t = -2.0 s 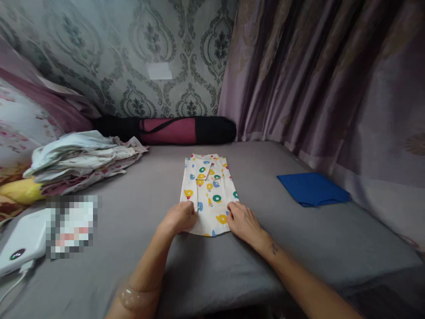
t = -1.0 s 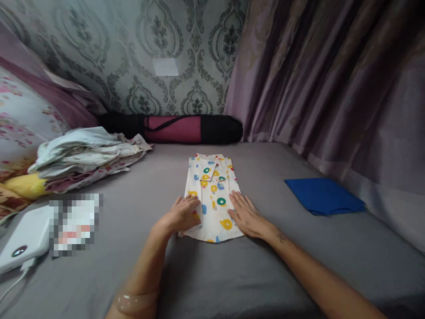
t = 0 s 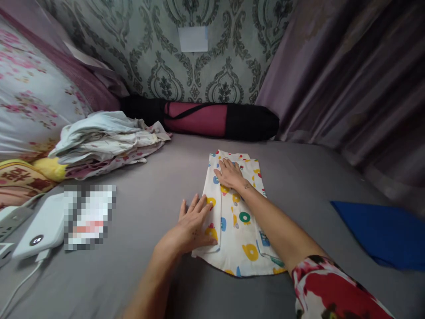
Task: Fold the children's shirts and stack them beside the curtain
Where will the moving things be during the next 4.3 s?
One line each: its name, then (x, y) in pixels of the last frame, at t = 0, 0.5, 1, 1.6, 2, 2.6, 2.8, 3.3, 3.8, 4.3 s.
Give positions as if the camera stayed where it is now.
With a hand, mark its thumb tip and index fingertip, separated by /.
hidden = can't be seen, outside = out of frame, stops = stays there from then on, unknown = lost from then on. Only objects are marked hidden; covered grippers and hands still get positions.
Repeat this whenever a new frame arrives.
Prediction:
left hand: (215, 241)/(215, 205) (213, 241)/(220, 208) (210, 241)/(225, 221) (219, 232)/(225, 211) (223, 232)/(224, 209) (231, 238)/(223, 224) (224, 247)/(214, 238) (216, 240)/(213, 243) (213, 217)/(217, 212) (228, 230)/(223, 207)
right hand: (215, 169)/(219, 161) (211, 160)/(218, 152) (204, 164)/(210, 156) (220, 165)/(224, 158) (246, 180)/(249, 170) (251, 245)/(255, 225) (256, 250)/(259, 245) (267, 242)/(262, 242) (263, 229)/(257, 214) (249, 232)/(252, 210)

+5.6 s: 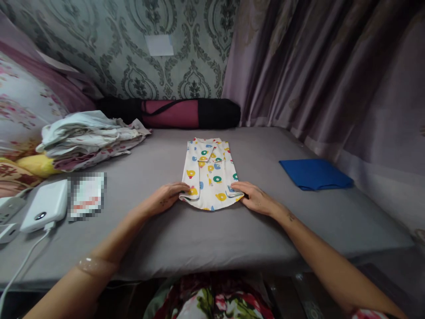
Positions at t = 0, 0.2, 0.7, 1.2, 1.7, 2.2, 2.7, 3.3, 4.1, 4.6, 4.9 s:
white children's shirt with colorful letters: (211, 173) (211, 172) (209, 164) stops
left hand: (182, 194)/(193, 192) (187, 192)/(191, 193) (186, 176)/(184, 182) (183, 177)/(180, 176) (201, 182)/(204, 172) (204, 181)/(204, 170) (203, 176)/(199, 167) (196, 171)/(193, 164) stops
right hand: (243, 197)/(229, 188) (242, 193)/(230, 189) (237, 177)/(235, 173) (237, 177)/(235, 173) (208, 183)/(205, 171) (209, 183)/(202, 173) (213, 176)/(213, 166) (223, 170)/(224, 161) (212, 153)/(215, 156) (201, 151)/(203, 146) (197, 148)/(201, 143)

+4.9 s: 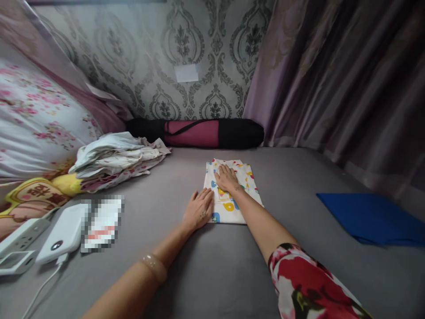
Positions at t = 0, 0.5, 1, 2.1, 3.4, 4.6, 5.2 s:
left hand: (212, 201)/(214, 193) (211, 201)/(215, 193) (210, 202)/(214, 193) (213, 199)/(214, 192) (219, 218)/(216, 201) (228, 222)/(227, 215) (204, 212)/(214, 205)
right hand: (216, 172)/(220, 165) (207, 168)/(212, 162) (203, 170)/(205, 164) (222, 176)/(225, 167) (246, 216)/(246, 200) (252, 215)/(242, 209) (272, 216)/(251, 204)

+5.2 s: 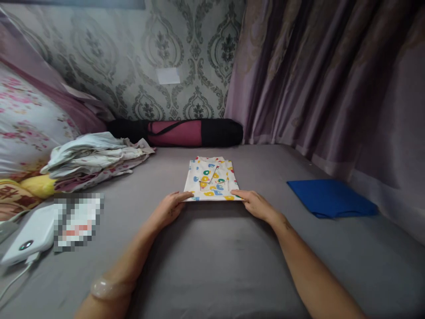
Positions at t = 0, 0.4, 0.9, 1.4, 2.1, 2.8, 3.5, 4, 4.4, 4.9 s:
white children's shirt with colorful letters: (212, 181) (211, 191) (211, 207) (211, 199) (211, 202) (210, 201) (210, 202) (210, 200) (211, 201) (213, 202)
left hand: (184, 202)/(195, 196) (181, 213)/(190, 209) (174, 215)/(178, 218) (187, 183)/(188, 188) (188, 187)/(185, 188) (186, 203)/(181, 201) (183, 211)/(179, 204) (205, 202)/(208, 190) (206, 202)/(204, 190) (206, 203)/(203, 190)
right hand: (246, 202)/(229, 193) (249, 214)/(238, 219) (252, 220)/(248, 226) (236, 186)/(235, 189) (235, 189)/(236, 192) (235, 208)/(239, 205) (237, 215)/(239, 210) (209, 199)/(206, 188) (208, 199)/(211, 186) (224, 195)/(228, 184)

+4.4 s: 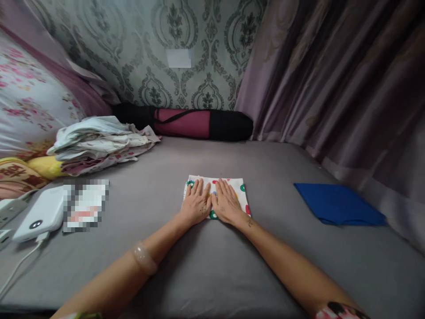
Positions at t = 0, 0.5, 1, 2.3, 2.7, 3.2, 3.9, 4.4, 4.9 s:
left hand: (211, 197)/(209, 184) (211, 198)/(208, 184) (211, 198)/(209, 185) (209, 189)/(204, 178) (207, 190)/(201, 178) (199, 188)/(197, 179) (184, 180)/(189, 175) stops
right hand: (214, 194)/(217, 181) (229, 192)/(234, 180) (229, 192)/(234, 181) (217, 188)/(222, 177) (222, 188)/(227, 179) (226, 188)/(231, 177) (204, 191)/(209, 180) (193, 191)/(198, 180) (180, 198)/(182, 181)

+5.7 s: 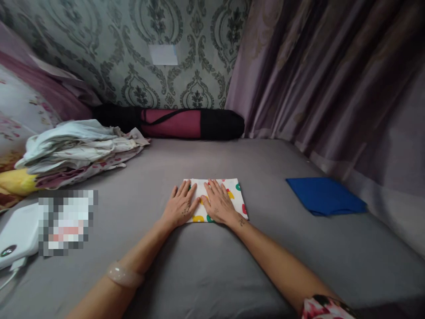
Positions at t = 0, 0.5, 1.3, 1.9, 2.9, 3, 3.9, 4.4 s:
white children's shirt with colorful letters: (212, 200) (211, 200) (212, 200) (214, 166) (212, 189) (211, 190) (208, 190) (211, 189)
left hand: (199, 200)/(196, 186) (200, 198)/(195, 184) (195, 185)/(194, 182) (188, 162)/(196, 157) (203, 184)/(202, 176) (204, 184)/(202, 175) (192, 182)/(190, 175) (178, 181)/(181, 170)
right hand: (203, 197)/(205, 184) (223, 190)/(229, 180) (229, 188)/(226, 185) (238, 165)/(230, 161) (207, 184)/(207, 173) (206, 184)/(207, 173) (221, 182)/(225, 173) (201, 184)/(204, 173)

